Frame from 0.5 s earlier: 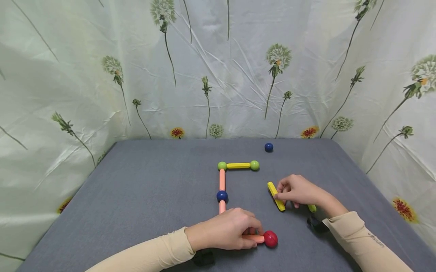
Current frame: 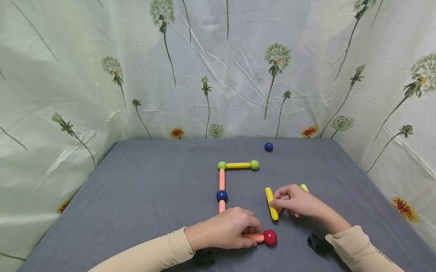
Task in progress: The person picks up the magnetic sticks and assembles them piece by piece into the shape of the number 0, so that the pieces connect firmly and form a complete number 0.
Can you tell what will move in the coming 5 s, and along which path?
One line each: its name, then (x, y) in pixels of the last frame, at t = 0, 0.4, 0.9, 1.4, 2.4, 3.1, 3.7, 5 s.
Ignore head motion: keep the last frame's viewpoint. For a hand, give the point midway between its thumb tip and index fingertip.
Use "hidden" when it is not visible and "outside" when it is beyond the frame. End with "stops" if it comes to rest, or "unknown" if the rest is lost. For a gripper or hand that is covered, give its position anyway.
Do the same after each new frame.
yellow magnetic stick: (272, 204) (272, 209) (271, 211) (270, 213) (266, 213) stops
left hand: (258, 243) (257, 242) (257, 242) (257, 243) (257, 242) (259, 241) (268, 238) (270, 239)
right hand: (271, 207) (270, 211) (270, 215) (269, 216) (265, 216) (268, 208) (276, 177) (271, 147)

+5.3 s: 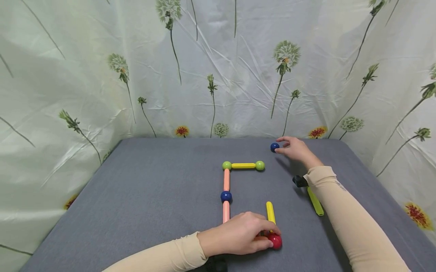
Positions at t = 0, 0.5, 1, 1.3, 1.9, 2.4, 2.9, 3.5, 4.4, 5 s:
blue magnetic ball: (275, 147) (275, 147) (278, 151) (280, 154) (276, 171) (271, 180) (267, 188) (266, 194) stops
right hand: (275, 145) (273, 146) (275, 150) (277, 154) (273, 171) (267, 181) (264, 189) (263, 194) stops

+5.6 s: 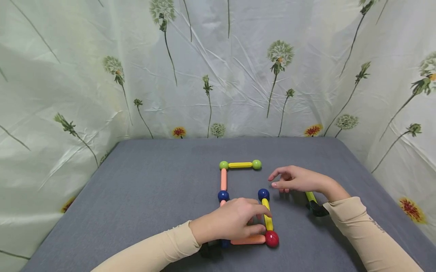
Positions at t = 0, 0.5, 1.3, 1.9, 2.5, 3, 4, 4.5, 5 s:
lime green magnetic stick: (311, 198) (311, 198) (311, 198) (311, 198) (309, 198) (305, 195) (272, 177) (266, 178) (262, 177)
left hand: (267, 227) (250, 195) (228, 162) (229, 162) (233, 164) stops
right hand: (270, 185) (287, 182) (304, 185) (304, 189) (308, 196) (304, 195) (271, 177) (264, 177) (260, 177)

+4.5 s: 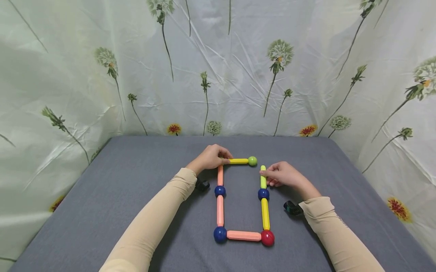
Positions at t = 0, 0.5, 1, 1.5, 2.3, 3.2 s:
left hand: (230, 161) (230, 161) (231, 162) (232, 162) (231, 160) (222, 169)

